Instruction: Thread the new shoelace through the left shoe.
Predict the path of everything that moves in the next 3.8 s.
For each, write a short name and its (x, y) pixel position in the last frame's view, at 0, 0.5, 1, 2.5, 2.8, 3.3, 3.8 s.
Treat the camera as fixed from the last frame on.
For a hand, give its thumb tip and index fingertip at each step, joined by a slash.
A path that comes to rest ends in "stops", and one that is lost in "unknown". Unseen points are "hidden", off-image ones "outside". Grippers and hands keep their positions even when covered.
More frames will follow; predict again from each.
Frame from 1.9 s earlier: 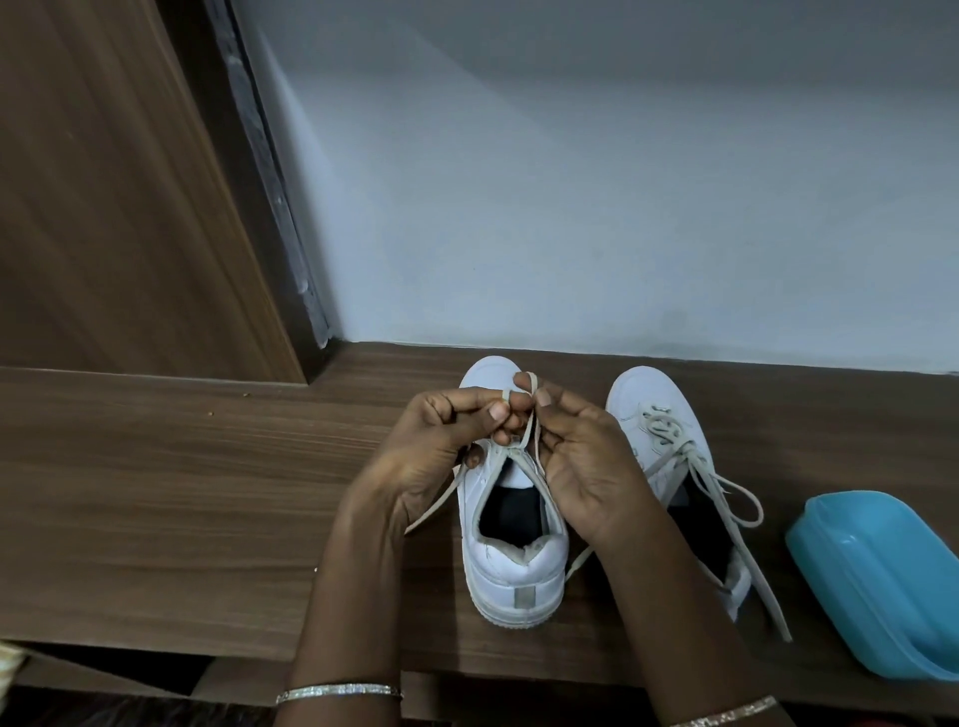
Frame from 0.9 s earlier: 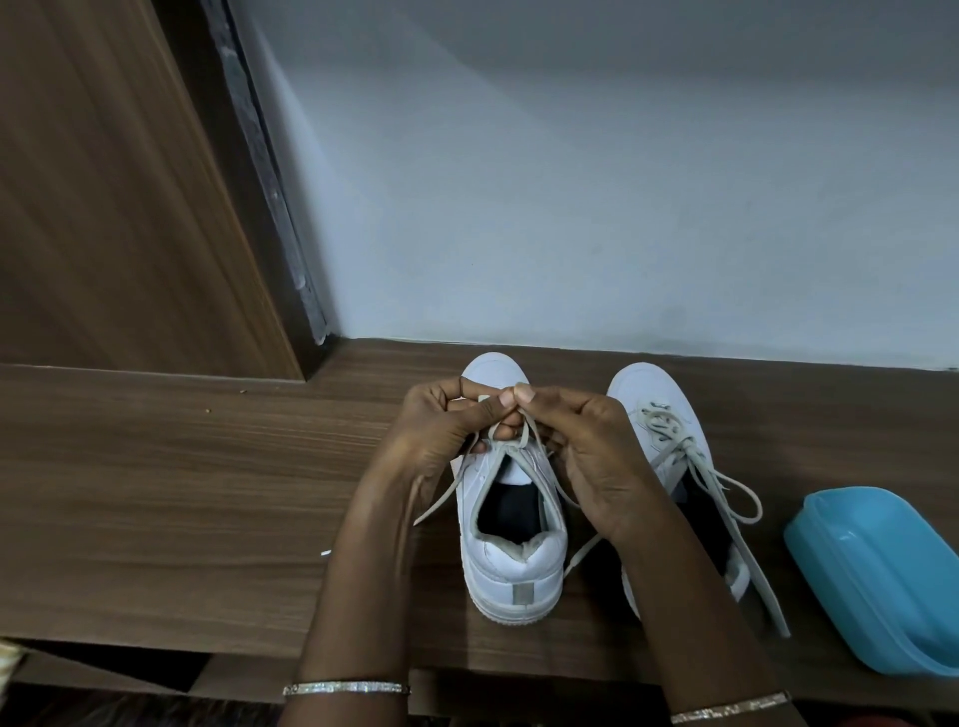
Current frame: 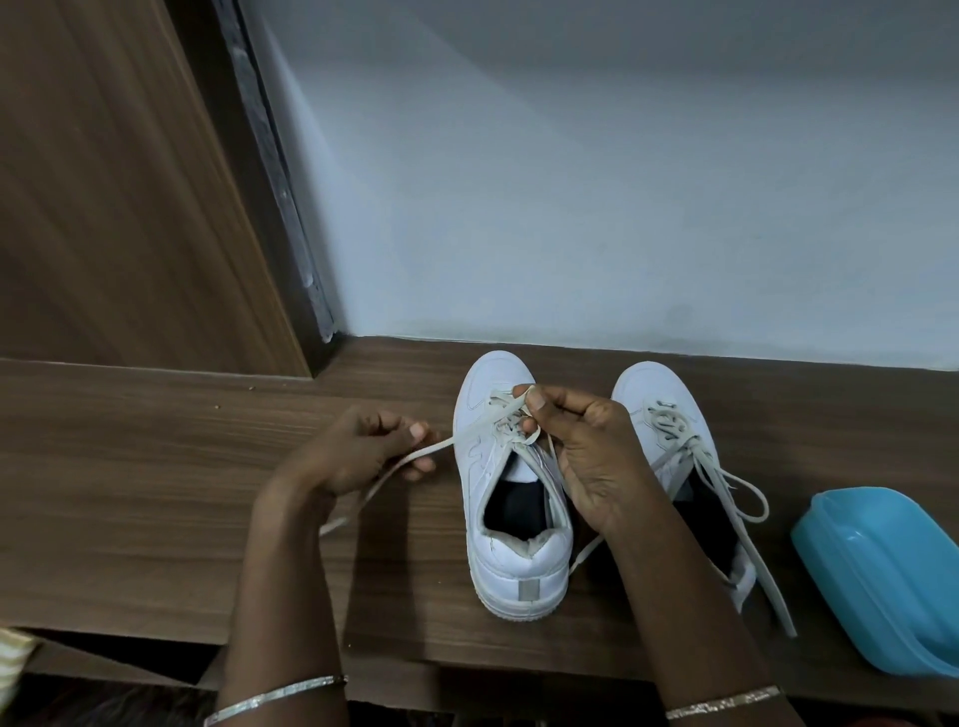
left hand: (425, 427)/(440, 441) (518, 408)/(509, 412) (524, 410)/(530, 390) (511, 401)/(514, 426) (496, 413)/(496, 413) (469, 421)/(467, 435) (459, 425)/(455, 438)
right hand: (524, 398)/(515, 397) (527, 395)/(516, 393) (528, 399)/(531, 393) (511, 426)/(527, 420) (532, 414)/(539, 417) (583, 426)/(586, 436) (594, 446)/(591, 453)

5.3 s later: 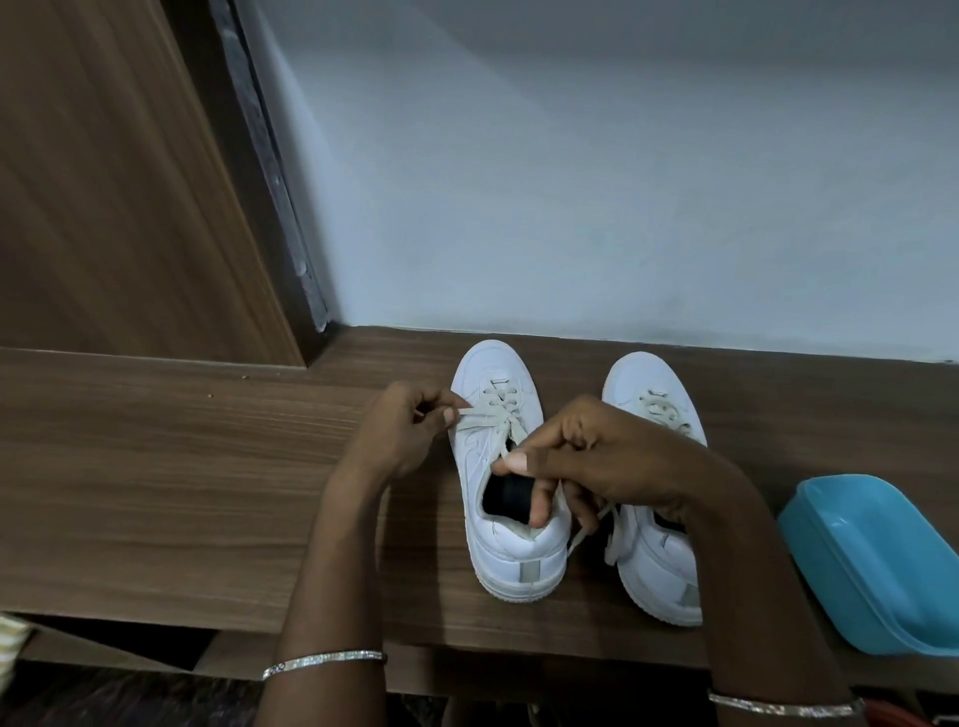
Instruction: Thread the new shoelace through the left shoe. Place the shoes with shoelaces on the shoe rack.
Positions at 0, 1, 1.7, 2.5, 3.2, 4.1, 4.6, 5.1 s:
white left sneaker: (506, 474) (506, 474) (506, 474) (506, 474) (505, 465) (545, 411) (571, 361) (737, 273)
white right sneaker: (661, 487) (661, 487) (661, 487) (661, 487) (688, 495) (634, 415) (673, 359) outside
off-white shoelace: (501, 418) (507, 422) (506, 424) (514, 427) (507, 434) (545, 364) (575, 300) (771, 129)
left hand: (452, 413)/(469, 410) (471, 434)/(466, 436) (464, 434)/(457, 435) (481, 423)/(486, 422) (560, 593)/(527, 518) (581, 493)/(587, 454) (617, 431)/(620, 395) (913, 422)/(845, 352)
right hand: (510, 454)/(499, 476) (544, 429)/(538, 425) (567, 429)/(565, 441) (615, 436)/(602, 435) (650, 577)/(668, 518) (626, 490)/(635, 487) (660, 418)/(661, 406) outside

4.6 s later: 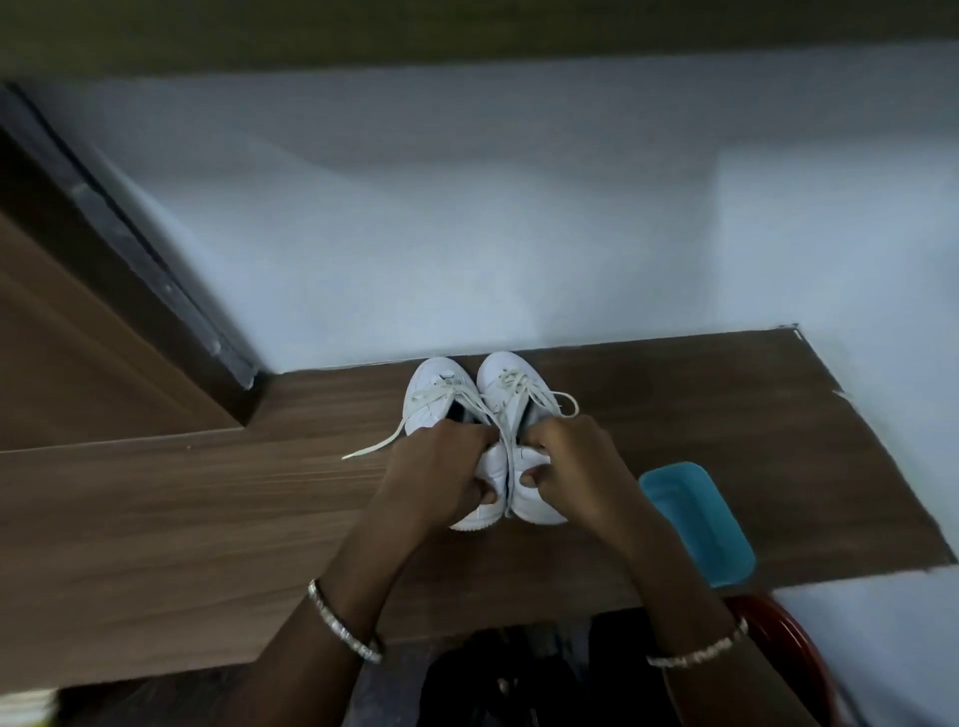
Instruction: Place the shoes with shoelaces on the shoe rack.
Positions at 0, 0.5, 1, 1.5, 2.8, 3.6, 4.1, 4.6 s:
white left sneaker: (454, 435) (483, 497) (886, 703) outside outside outside stops
white right sneaker: (526, 432) (608, 515) outside outside outside outside stops
off-white shoelace: (448, 391) (489, 427) outside outside outside stops
blue plastic container: (700, 522) (700, 522) (700, 522) (700, 522) (700, 522) (687, 532) (755, 518) (879, 502)
left hand: (492, 489)/(496, 454) (564, 602)/(559, 530) outside outside outside (676, 487)/(665, 463) (746, 466)/(738, 451) (872, 455)/(858, 436)
right hand: (524, 471)/(527, 458) (632, 579)/(667, 580) outside outside outside (739, 589)/(722, 602) (827, 576)/(805, 569) outside/(937, 546)

